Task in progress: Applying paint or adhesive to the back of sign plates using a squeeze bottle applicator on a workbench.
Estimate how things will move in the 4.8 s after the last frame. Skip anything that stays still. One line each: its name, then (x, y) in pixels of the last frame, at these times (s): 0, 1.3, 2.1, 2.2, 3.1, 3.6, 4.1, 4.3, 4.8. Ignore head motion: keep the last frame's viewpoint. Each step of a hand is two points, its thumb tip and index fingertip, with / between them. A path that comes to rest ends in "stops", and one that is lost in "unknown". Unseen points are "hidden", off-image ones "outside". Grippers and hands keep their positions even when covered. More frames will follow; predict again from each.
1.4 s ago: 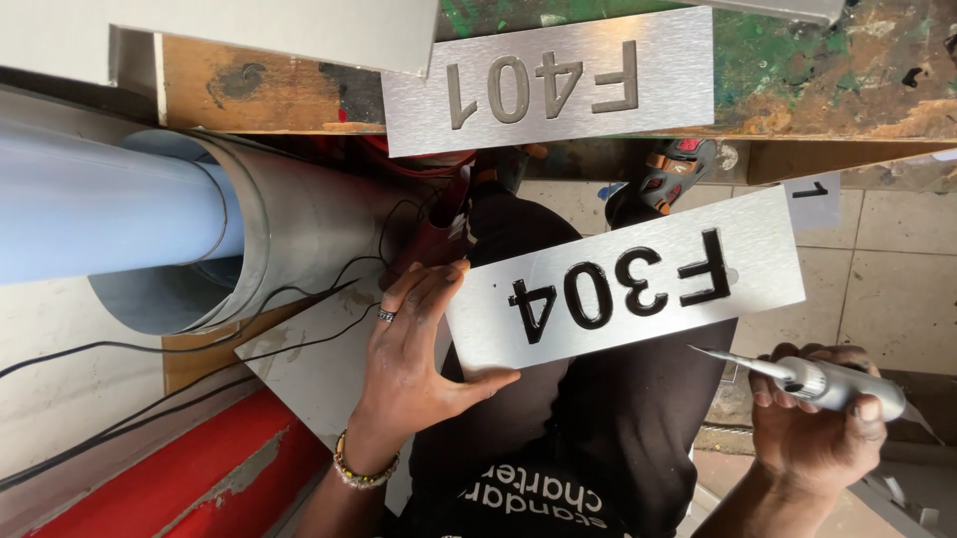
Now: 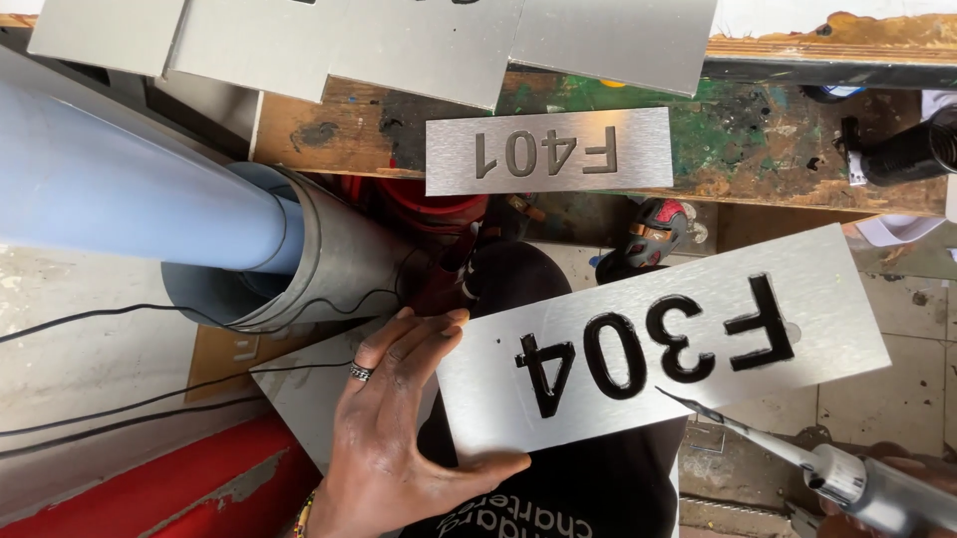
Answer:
metal sign plate F304: (658, 347) (660, 350) (675, 354) (675, 355) (670, 349) stops
grey squeeze bottle with nozzle: (882, 490) (920, 473) (889, 486) (892, 486) (890, 493) (916, 468) (925, 458) stops
right hand: (863, 441)/(824, 472) outside/(948, 469) (926, 498)/(916, 468) (925, 500)/(915, 468) outside/(929, 470) outside/(929, 483) outside/(923, 471) outside/(929, 477) outside/(931, 479)

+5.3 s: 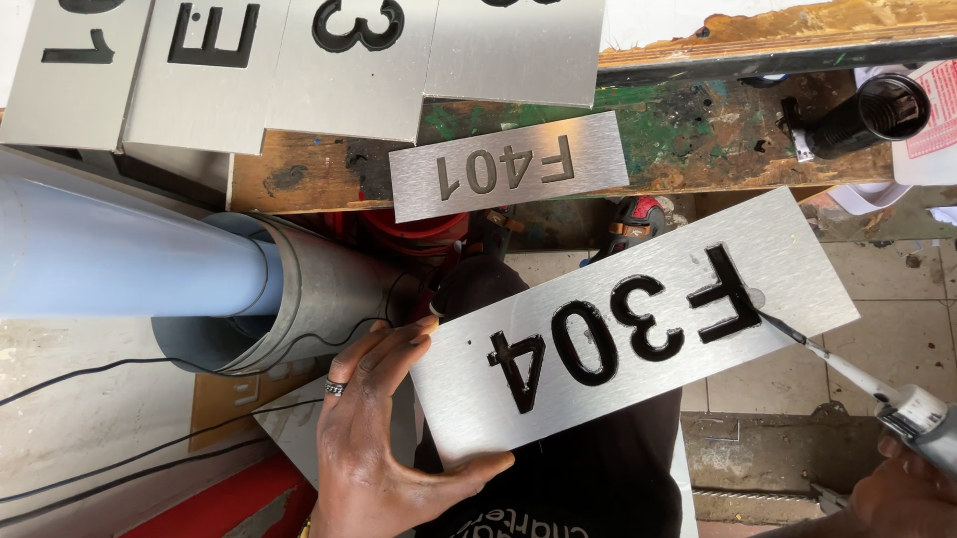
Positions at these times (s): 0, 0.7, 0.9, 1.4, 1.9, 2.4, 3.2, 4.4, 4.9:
metal sign plate F304: (630, 327) (629, 322) (629, 323) (650, 313) (674, 293) (716, 280) (750, 188) (685, 30) outside
grey squeeze bottle with nozzle: (926, 424) (919, 424) (923, 427) (943, 414) outside outside (953, 354) (881, 158) (821, 284)
left hand: (511, 442)/(423, 343) (509, 439)/(422, 340) (510, 441)/(422, 339) (519, 436)/(428, 331) (539, 424)/(427, 303) (566, 416)/(453, 284) (639, 341)/(480, 207) (695, 217)/(570, 125) (703, 75)/outside
right hand: outside/(934, 443) outside/(924, 437) outside/(920, 448) (905, 532)/(934, 453) (863, 510)/(840, 502) outside/(944, 371) (918, 396)/(896, 321) (868, 202)/(854, 133) (836, 317)/(783, 301)

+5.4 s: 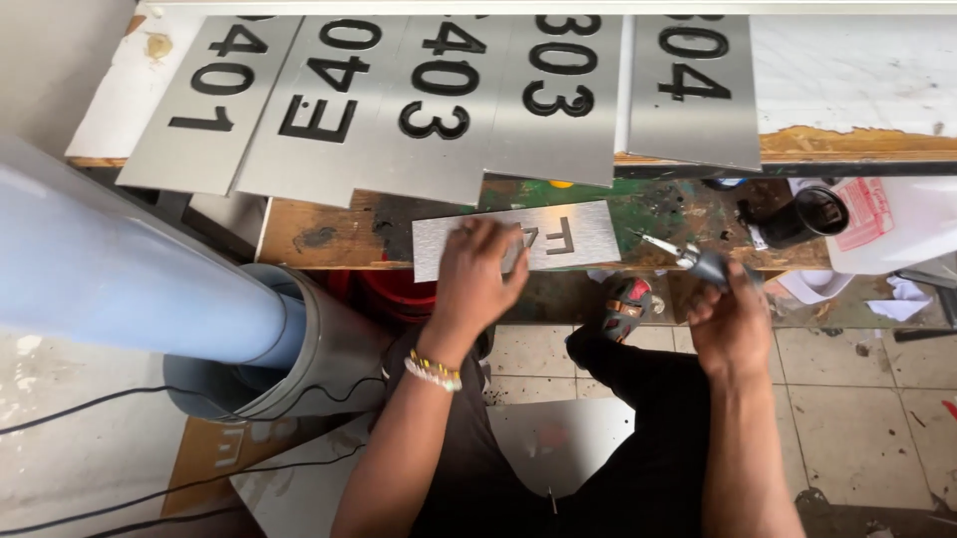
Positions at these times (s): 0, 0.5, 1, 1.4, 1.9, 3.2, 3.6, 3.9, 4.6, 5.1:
grey squeeze bottle with nozzle: (709, 267) (669, 208) (657, 206) (666, 206) (670, 205) (673, 211) (669, 212) (657, 211) (616, 215) (616, 210)
left hand: (527, 257)/(520, 235) (490, 286)/(482, 220) (495, 284)/(479, 234) (495, 283)/(477, 236) (494, 283)/(476, 235) (494, 282)/(474, 239) (493, 283)/(475, 237) (493, 284)/(475, 237) (489, 285)/(476, 227) (493, 284)/(475, 239)
right hand: (736, 266)/(724, 280) (674, 190)/(672, 217) (652, 188)/(659, 228) (661, 189)/(668, 218) (667, 191)/(670, 214) (668, 193)/(671, 220) (663, 197)/(670, 220) (651, 194)/(653, 221) (611, 201)/(613, 218) (615, 196)/(616, 218)

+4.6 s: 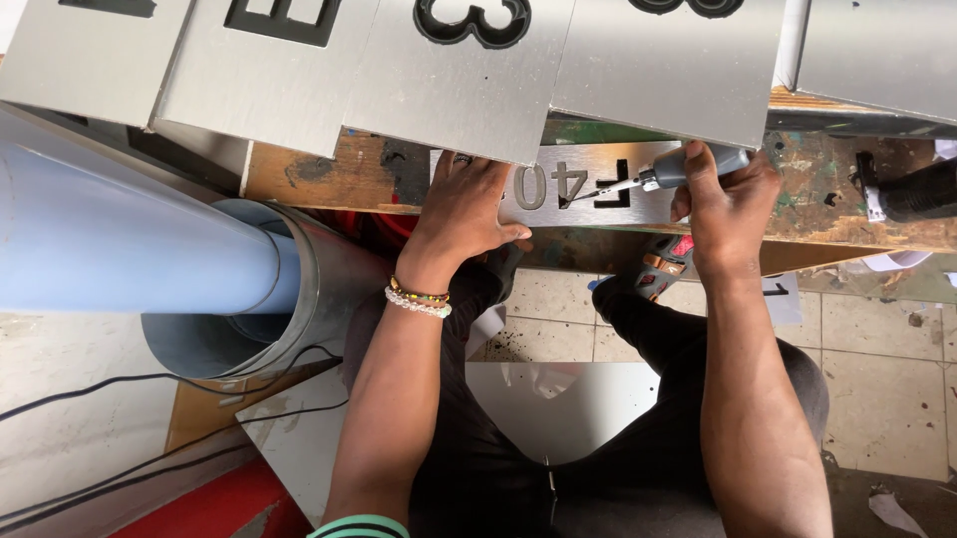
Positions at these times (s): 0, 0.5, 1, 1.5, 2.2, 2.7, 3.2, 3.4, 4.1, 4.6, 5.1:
grey squeeze bottle with nozzle: (697, 164) (703, 159) (707, 154) (699, 151) (671, 147) (674, 145) (655, 144) (653, 142) (635, 137) (623, 137) (624, 143)
left hand: (521, 239)/(510, 166) (525, 237)/(507, 180) (526, 239)/(506, 184) (526, 238)/(508, 179) (525, 237)/(512, 175) (522, 236)/(502, 170) (518, 234)/(499, 161) (516, 234)/(499, 162) (513, 234)/(496, 159) (508, 238)/(493, 144) (509, 241)/(486, 142)
right hand: (694, 145)/(693, 167) (704, 140)/(700, 170) (705, 129)/(709, 180) (704, 133)/(701, 185) (680, 131)/(670, 190) (685, 130)/(670, 159) (657, 126)/(637, 176) (657, 131)/(643, 190) (642, 133)/(627, 180) (634, 130)/(617, 170) (621, 124)/(615, 170)

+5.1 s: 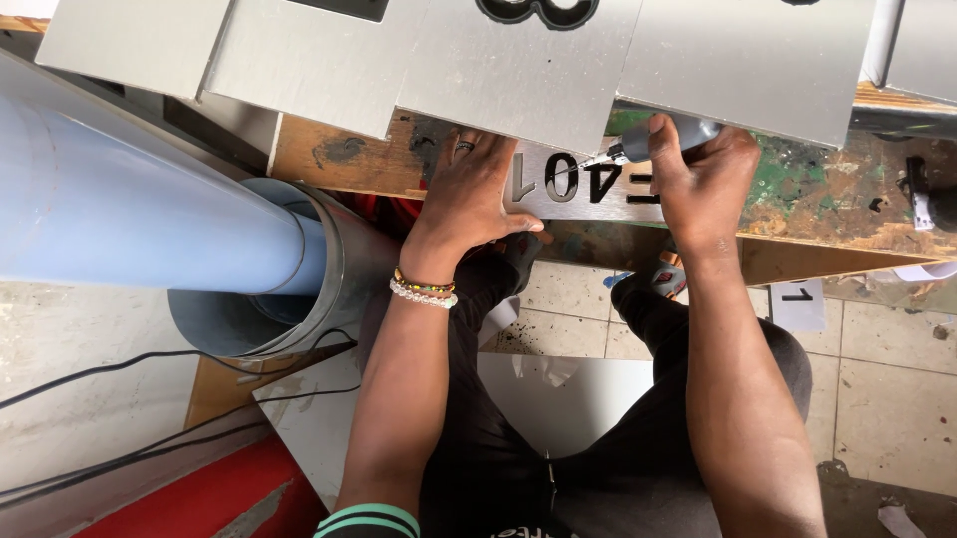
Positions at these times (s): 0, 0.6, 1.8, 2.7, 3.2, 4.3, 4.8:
grey squeeze bottle with nozzle: (662, 138) (671, 151) (692, 144) (633, 137) (649, 131) stops
left hand: (534, 233)/(516, 130) (532, 231)/(514, 129) (546, 213)/(508, 131) (507, 161)/(472, 127) stops
right hand: (660, 117)/(651, 165) (667, 131)/(677, 152) (683, 118)/(681, 187) (618, 121)/(628, 188) (632, 123)/(626, 182) (620, 135)/(613, 183) (612, 109)/(619, 184)

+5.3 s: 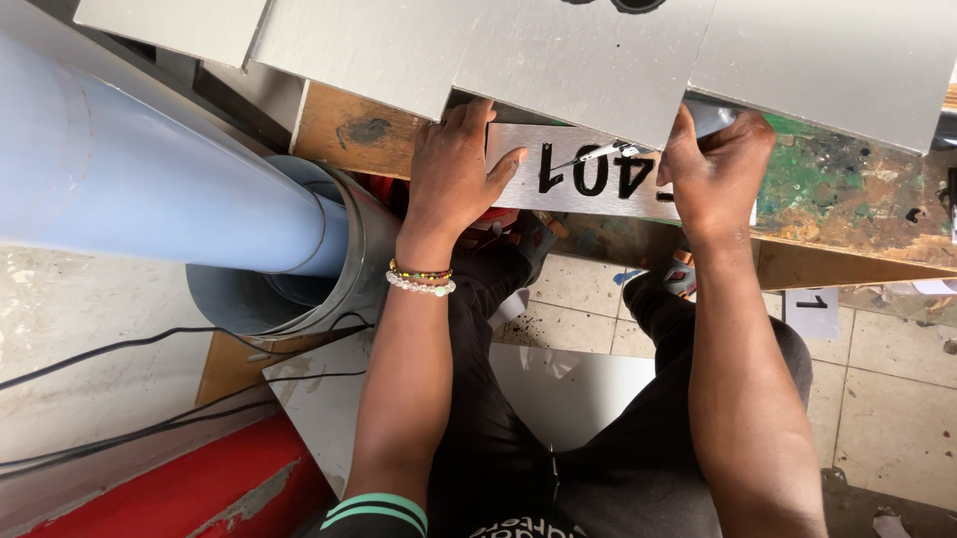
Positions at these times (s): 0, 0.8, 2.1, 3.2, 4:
metal sign plate F401: (615, 175) (615, 175) (615, 175) (608, 168) (614, 234)
grey squeeze bottle with nozzle: (700, 121) (848, 255) (888, 214) stops
left hand: (522, 149)/(492, 113) (523, 233)/(504, 112) (529, 195)/(492, 121) (479, 192)/(505, 199) (475, 230)/(497, 258)
right hand: (670, 102)/(657, 179) (842, 249)/(840, 240) (835, 213)/(870, 236) (832, 300)/(845, 295) (813, 311)/(768, 313)

